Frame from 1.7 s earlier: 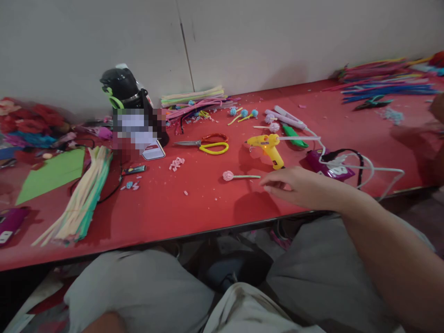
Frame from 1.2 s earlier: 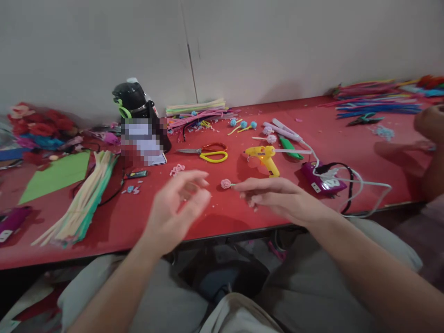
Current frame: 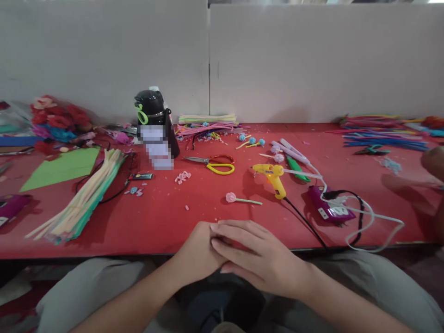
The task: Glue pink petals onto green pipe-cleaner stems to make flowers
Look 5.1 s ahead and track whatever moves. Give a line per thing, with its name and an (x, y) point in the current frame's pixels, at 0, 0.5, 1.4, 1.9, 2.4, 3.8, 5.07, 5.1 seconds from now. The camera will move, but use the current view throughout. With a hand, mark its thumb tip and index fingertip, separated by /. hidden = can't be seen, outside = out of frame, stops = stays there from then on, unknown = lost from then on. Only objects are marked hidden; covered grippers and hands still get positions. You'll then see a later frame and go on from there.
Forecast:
pink flower with green pipe-cleaner stem: (237, 199) (237, 199) (237, 199) (237, 199) (233, 200) (226, 211) (226, 206) (225, 206)
left hand: (236, 246)/(232, 253) (217, 217)/(197, 174) (196, 191)/(181, 161) (195, 186)/(199, 185) (182, 187)/(185, 186) (229, 221)/(231, 199) (223, 212)/(221, 195) (223, 211)/(221, 193)
right hand: (224, 268)/(205, 249) (246, 213)/(259, 227) (247, 220)/(245, 237) (248, 200)/(244, 201) (243, 200)/(242, 205) (230, 218)/(231, 223) (239, 217)/(240, 223) (239, 218)/(240, 224)

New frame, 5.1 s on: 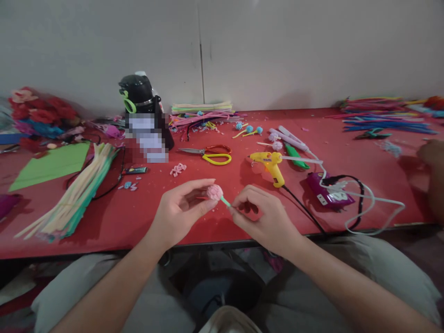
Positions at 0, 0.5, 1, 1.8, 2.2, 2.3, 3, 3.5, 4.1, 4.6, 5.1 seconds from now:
pink flower with green pipe-cleaner stem: (219, 196) (221, 199) (215, 204) (202, 196) (208, 194) (208, 193) (199, 199) (209, 198) (220, 199) (238, 221) (234, 213)
yellow hot glue gun: (270, 163) (270, 163) (270, 163) (257, 184) (257, 187) (257, 187) (255, 191) (253, 169) stops
left hand: (218, 201)/(215, 183) (217, 200)/(219, 187) (211, 192)/(216, 182) (201, 181)/(203, 183) (199, 180)/(203, 185) (199, 178)/(203, 187) (203, 181)/(202, 192) (201, 178)/(210, 182) (190, 176)/(221, 186) (197, 194)/(236, 200) (205, 200)/(243, 217)
right hand: (235, 208)/(236, 214) (229, 216)/(236, 220) (270, 174)/(290, 180) (245, 194)/(247, 203) (244, 197)/(242, 203) (244, 197)/(241, 201) (242, 202)/(241, 205) (246, 179)/(258, 184) (246, 207)/(258, 207) (226, 203)/(217, 207) (211, 220)/(207, 212)

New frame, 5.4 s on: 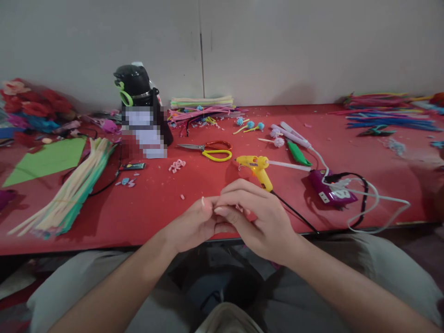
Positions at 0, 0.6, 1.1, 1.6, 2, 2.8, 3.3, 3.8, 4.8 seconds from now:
pink flower with green pipe-cleaner stem: (243, 213) (232, 209) (207, 192) (201, 197) (205, 201) (204, 199) (203, 197) (203, 197) (169, 178)
yellow hot glue gun: (257, 166) (257, 166) (257, 166) (257, 166) (251, 165) (253, 194) (253, 194) (255, 193) (262, 165)
left hand: (205, 197)/(244, 214) (203, 181)/(238, 202) (209, 196)/(209, 176) (205, 188)/(209, 177) (212, 207)/(215, 178) (211, 199)/(212, 181) (210, 200)/(213, 181) (209, 200)/(212, 178) (177, 186)/(180, 168)
right hand: (221, 206)/(214, 215) (233, 194)/(239, 209) (247, 191)/(259, 202) (269, 186)/(270, 176) (244, 173)/(252, 177) (241, 206)/(229, 193) (241, 206)/(228, 195) (240, 203)/(230, 199) (268, 188)/(287, 191)

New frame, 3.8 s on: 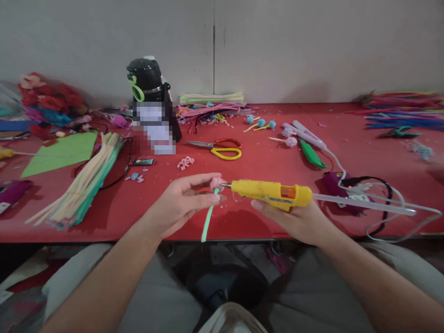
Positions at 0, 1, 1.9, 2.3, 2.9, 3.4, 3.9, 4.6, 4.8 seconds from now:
pink flower with green pipe-cleaner stem: (215, 195) (180, 174) (191, 178) (218, 195) (217, 198) (217, 200) (213, 200) (224, 200) (224, 202)
yellow hot glue gun: (273, 193) (276, 165) stops
small pink petal: (191, 193) (191, 193) (214, 189) (230, 193) (232, 195) (233, 196) (236, 192) (234, 197) (233, 199)
left hand: (222, 199)/(224, 176) (188, 182)/(191, 165) (201, 182)/(201, 167) (233, 202)/(222, 179) (230, 200)/(222, 180) (231, 201)/(226, 182) (231, 208)/(225, 182) (233, 207)/(229, 183) (233, 208)/(229, 184)
right hand: (254, 203)/(243, 198) (281, 188)/(302, 192) (214, 182)/(216, 192) (231, 191)/(233, 200) (232, 193)/(236, 205) (231, 195)/(236, 208) (235, 191)/(239, 197) (237, 195)/(240, 200) (236, 196)/(239, 203)

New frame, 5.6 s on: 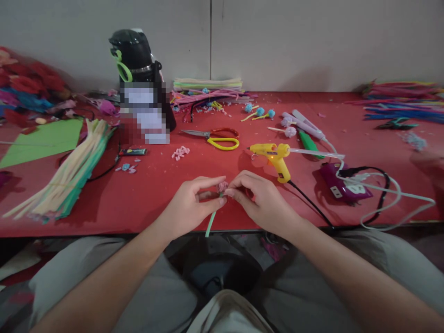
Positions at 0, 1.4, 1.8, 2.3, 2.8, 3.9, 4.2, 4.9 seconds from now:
pink flower with green pipe-cleaner stem: (221, 193) (221, 193) (222, 193) (222, 194) (217, 188) (204, 177) (197, 170) (186, 177)
yellow hot glue gun: (275, 154) (275, 154) (275, 154) (275, 154) (275, 154) (260, 155) (258, 163) (243, 177)
left hand: (230, 199)/(229, 179) (231, 196)/(231, 182) (230, 197)/(230, 182) (231, 198)/(232, 184) (226, 195)/(225, 171) (202, 178)/(205, 174) (192, 170)/(198, 172) (190, 177)/(186, 175)
right hand: (228, 189)/(228, 196) (231, 193)/(230, 193) (230, 195)/(230, 194) (231, 195)/(231, 195) (256, 181)/(263, 193) (254, 163)/(261, 166) (248, 171)/(242, 166) (233, 189)/(227, 182)

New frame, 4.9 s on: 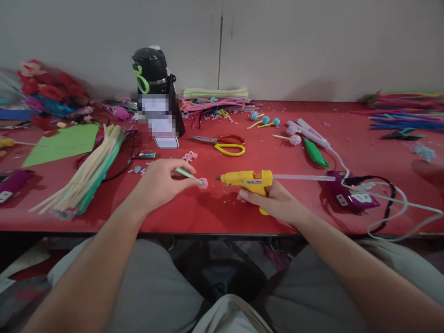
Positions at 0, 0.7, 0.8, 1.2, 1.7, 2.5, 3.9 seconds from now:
pink flower with green pipe-cleaner stem: (196, 179) (200, 184) (200, 183) (199, 173) (206, 176) (206, 178) (174, 160)
yellow hot glue gun: (250, 181) (248, 184) (249, 183) (252, 181) (247, 183) (246, 184) (275, 157)
left hand: (200, 180)/(196, 178) (210, 177)/(206, 174) (209, 177)/(206, 173) (202, 166)/(202, 167) (208, 171)/(206, 167) (208, 171)/(206, 167) (172, 153)/(172, 145)

